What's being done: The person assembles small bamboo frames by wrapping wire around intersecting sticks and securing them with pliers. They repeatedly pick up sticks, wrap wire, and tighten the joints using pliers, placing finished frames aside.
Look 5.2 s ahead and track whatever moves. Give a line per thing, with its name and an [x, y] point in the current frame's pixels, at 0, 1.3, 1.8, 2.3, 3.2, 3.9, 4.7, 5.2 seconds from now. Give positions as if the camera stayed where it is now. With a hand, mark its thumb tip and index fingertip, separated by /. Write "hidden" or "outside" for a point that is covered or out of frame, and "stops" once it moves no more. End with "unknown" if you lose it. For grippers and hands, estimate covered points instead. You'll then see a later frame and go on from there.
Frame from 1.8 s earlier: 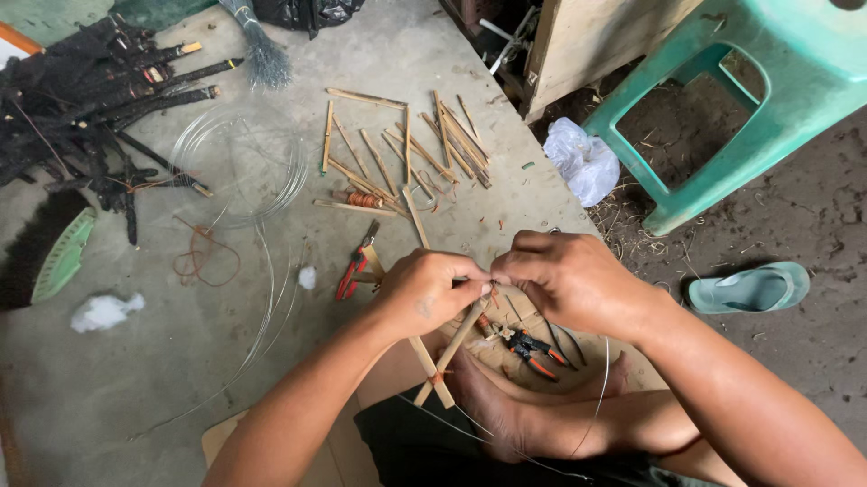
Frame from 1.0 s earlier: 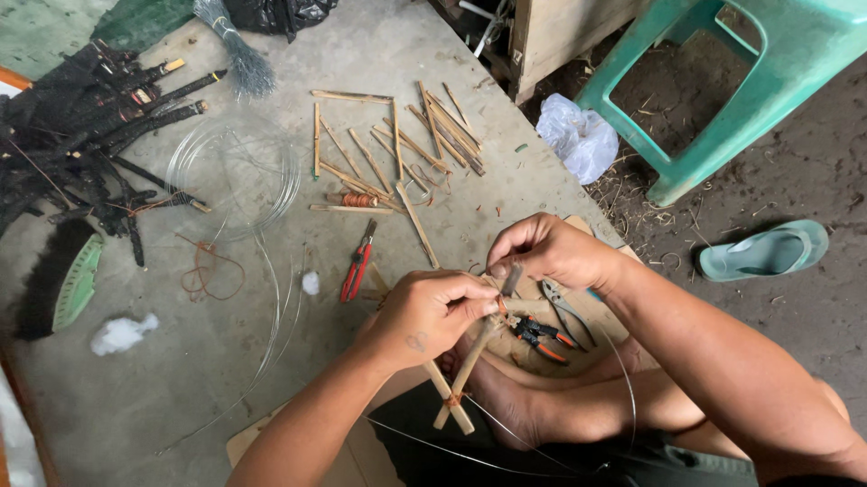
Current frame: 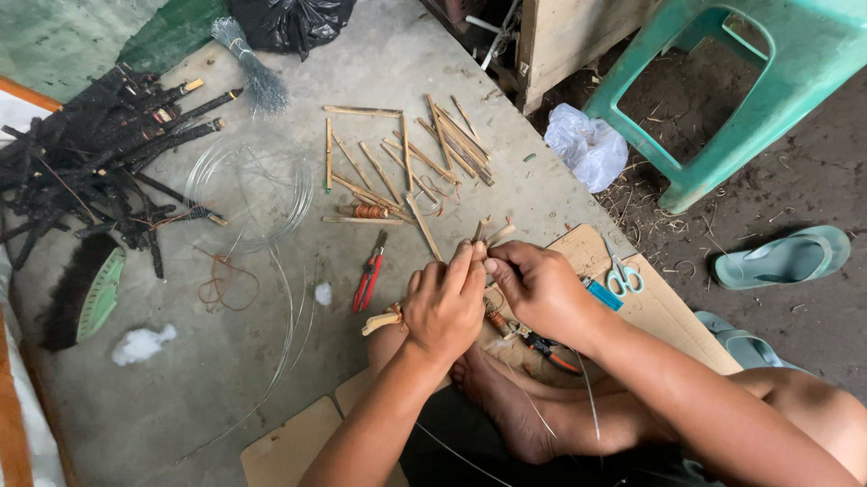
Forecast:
triangular bamboo frame: [454, 277] [461, 272] [462, 274] [456, 276] [440, 284] [442, 276] [469, 294] [469, 299]
long strand of silver wire: [593, 419] [587, 402] [573, 402] [584, 400] [533, 413] [525, 403] [525, 405] [524, 396]
grey metal slip-joint pliers: [568, 331] [568, 331] [568, 331] [568, 331] [568, 331] [581, 320] [531, 363] [516, 362]
left hand: [475, 268]/[476, 245] [472, 288]/[466, 265] [473, 288]/[466, 258] [462, 287]/[464, 264] [453, 296]/[447, 278] [448, 292]/[449, 273] [469, 309]/[478, 292] [472, 310]/[479, 297]
right hand: [488, 267]/[490, 262] [491, 295]/[490, 280] [505, 300]/[491, 285] [491, 294]/[506, 295] [563, 279]/[551, 269] [573, 318]/[568, 315] [587, 357]/[534, 327] [572, 354]/[531, 323]

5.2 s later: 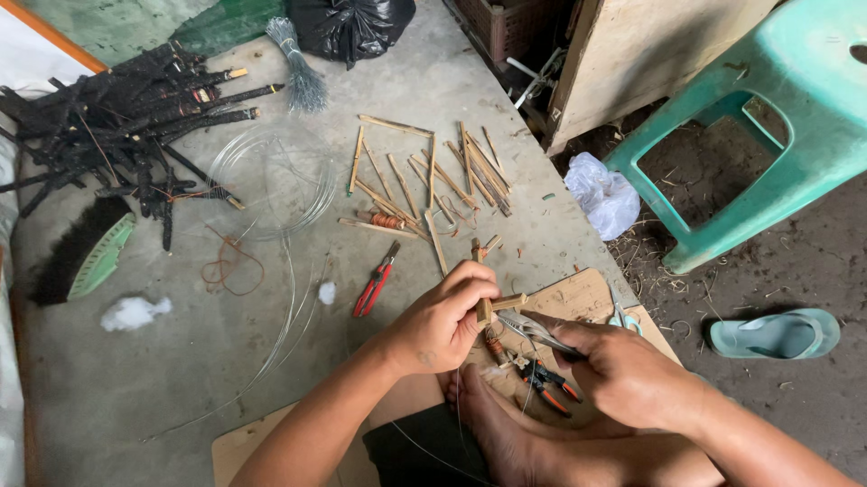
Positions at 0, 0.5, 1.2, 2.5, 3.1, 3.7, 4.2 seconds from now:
triangular bamboo frame: [485, 298] [486, 299] [504, 298] [486, 303] [491, 299] [503, 297] [487, 289]
long strand of silver wire: [526, 399] [543, 407] [573, 427] [546, 431] [543, 429] [563, 440] [546, 432]
grey metal slip-joint pliers: [539, 335] [540, 354] [554, 393] [538, 348] [541, 356] [538, 390] [556, 322]
left hand: [486, 309]/[495, 296] [482, 324]/[496, 312] [501, 332]/[517, 322] [483, 319]/[498, 309] [490, 320]/[504, 308] [502, 329]/[515, 317] [489, 302]/[506, 281]
right hand: [575, 367]/[538, 334] [573, 388]/[533, 348] [596, 439]/[528, 415] [573, 385]/[539, 351] [554, 377]/[554, 383] [561, 441]/[538, 430] [577, 349]/[554, 349]

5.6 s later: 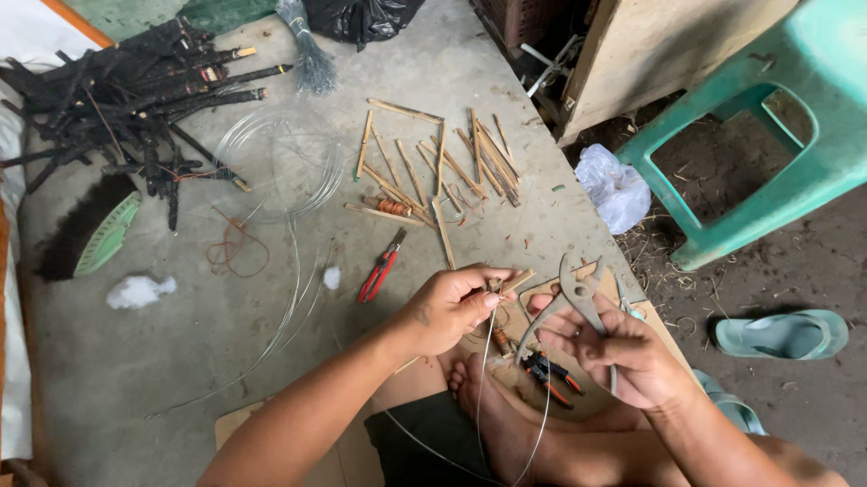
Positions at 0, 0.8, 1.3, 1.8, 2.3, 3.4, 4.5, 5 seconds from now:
triangular bamboo frame: [490, 288] [485, 299] [491, 303] [505, 309] [498, 306] [500, 311] [479, 249] [475, 245]
long strand of silver wire: [536, 444] [551, 454] [559, 459] [557, 455] [546, 453] [550, 458] [485, 466] [498, 469]
grey metal slip-joint pliers: [578, 304] [541, 323] [542, 324] [564, 358] [563, 337] [542, 339] [514, 321] [502, 325]
left hand: [497, 302]/[519, 280] [494, 306]/[504, 289] [499, 312]/[512, 297] [506, 320]/[528, 299] [501, 314]/[521, 293] [501, 322]/[518, 301] [469, 296]/[471, 301] [462, 301]/[465, 294]
right hand: [591, 359]/[577, 317] [602, 374]/[535, 297] [588, 363]/[532, 306] [598, 401]/[541, 349] [591, 386]/[560, 343] [590, 388]/[550, 339] [554, 354]/[508, 291] [518, 360]/[500, 297]

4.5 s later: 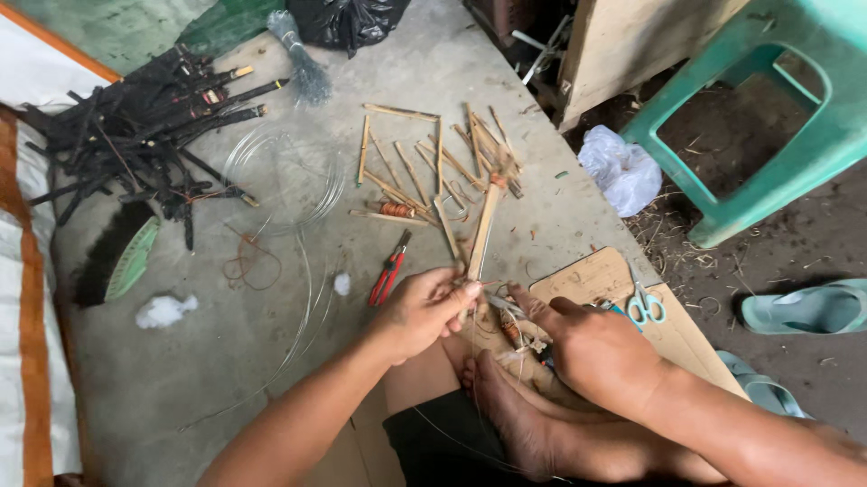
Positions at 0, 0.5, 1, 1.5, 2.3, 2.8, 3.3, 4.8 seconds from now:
triangular bamboo frame: [480, 241] [476, 236] [482, 240] [491, 234] [482, 253] [495, 238] [503, 232] [487, 256]
long strand of silver wire: [494, 457] [508, 460] [508, 456] [504, 460] [496, 469] [490, 466] [504, 460] [541, 450]
grey metal slip-joint pliers: [519, 311] [506, 316] [517, 319] [525, 305] [514, 307] [512, 312] [525, 329] [510, 312]
right hand: [561, 344]/[511, 281] [523, 351]/[502, 288] [543, 355]/[494, 310] [558, 343]/[518, 302] [550, 336]/[492, 287] [567, 356]/[517, 295] [561, 364]/[509, 326] [565, 349]/[503, 287]

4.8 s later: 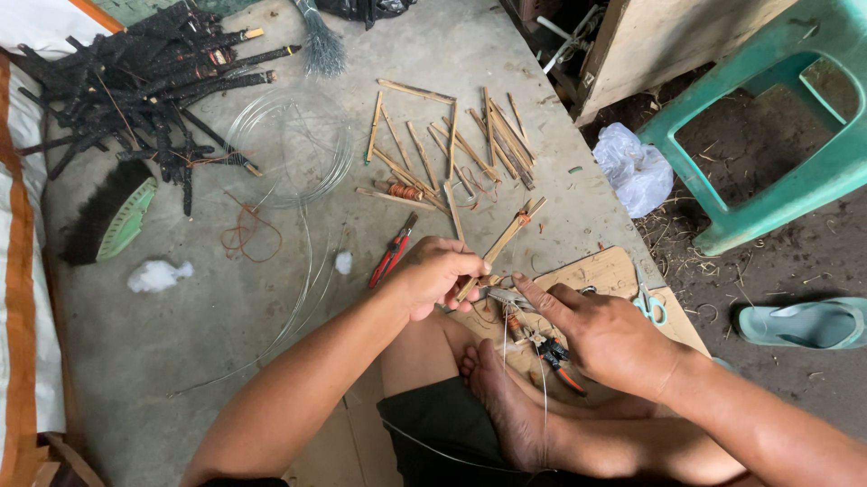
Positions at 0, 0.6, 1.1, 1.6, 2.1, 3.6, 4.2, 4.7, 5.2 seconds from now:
triangular bamboo frame: [501, 243] [524, 230] [519, 229] [504, 246] [502, 247] [541, 244] [518, 212] [503, 221] [490, 177]
long strand of silver wire: [545, 440] [506, 454] [507, 453] [520, 462] [519, 464] [519, 452] [506, 446] [519, 447] [551, 401]
grey metal slip-joint pliers: [522, 300] [535, 329] [546, 314] [529, 304] [526, 307] [536, 345] [560, 335] [587, 294] [615, 265]
left hand: [484, 266]/[480, 273] [487, 271]/[493, 274] [486, 269]/[487, 273] [490, 273]/[480, 277] [488, 272]/[479, 277] [489, 282]/[500, 275] [483, 261]/[489, 258] [473, 259]/[482, 262] [464, 236]/[476, 233]
right hand: [575, 342]/[517, 275] [546, 364]/[521, 346] [583, 344]/[539, 305] [584, 352]/[533, 276] [566, 357]/[528, 278] [533, 391]/[505, 359] [575, 367]/[542, 328] [586, 316]/[566, 277] [600, 273]/[582, 264]

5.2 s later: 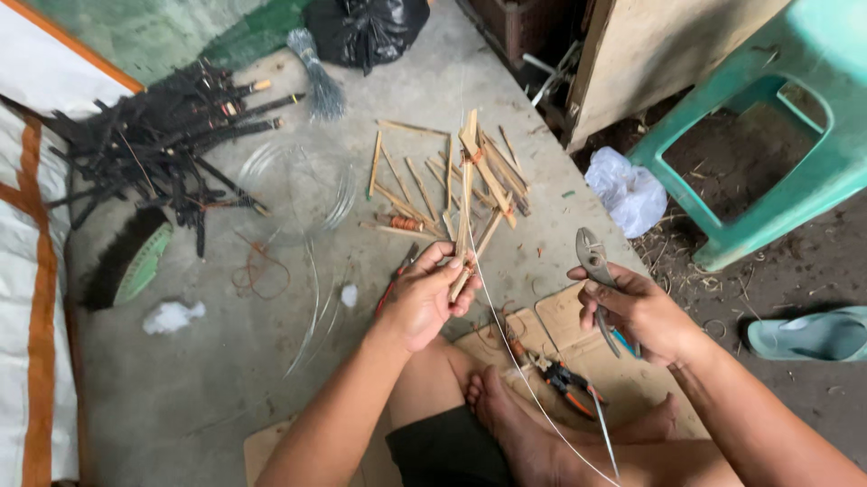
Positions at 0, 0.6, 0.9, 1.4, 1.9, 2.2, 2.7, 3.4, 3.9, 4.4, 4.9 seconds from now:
triangular bamboo frame: [477, 203] [489, 219] [454, 207] [399, 174] [376, 166] [339, 143] [315, 177] [325, 165] [351, 187] [422, 219] [475, 200]
long strand of silver wire: [549, 419] [531, 384] [542, 382] [506, 325] [490, 304] [482, 166] [570, 284] [524, 209] [619, 342] [514, 319] [461, 426]
grey metal slip-joint pliers: [600, 281] [619, 328] [615, 331] [615, 339] [614, 356] [614, 356] [614, 356] [614, 356] [614, 356] [614, 356] hidden
left hand: [455, 260]/[467, 257] [469, 285]/[468, 272] [445, 262]/[452, 263] [402, 234]/[407, 228] [391, 227]/[396, 222] [345, 206]/[347, 203] [333, 228]/[333, 214] [340, 213]/[341, 202] [352, 210]/[368, 201] [407, 220]/[423, 205] [462, 201]/[473, 200]
right hand: [591, 289]/[574, 281] [635, 343]/[638, 337] [619, 347]/[636, 323] [612, 332]/[584, 340] [530, 369]/[527, 362] [579, 365]/[563, 337] [631, 319]/[623, 299] [619, 279]/[622, 265] [673, 315]/[668, 325] [563, 405]/[543, 374] [453, 293]/[456, 287]

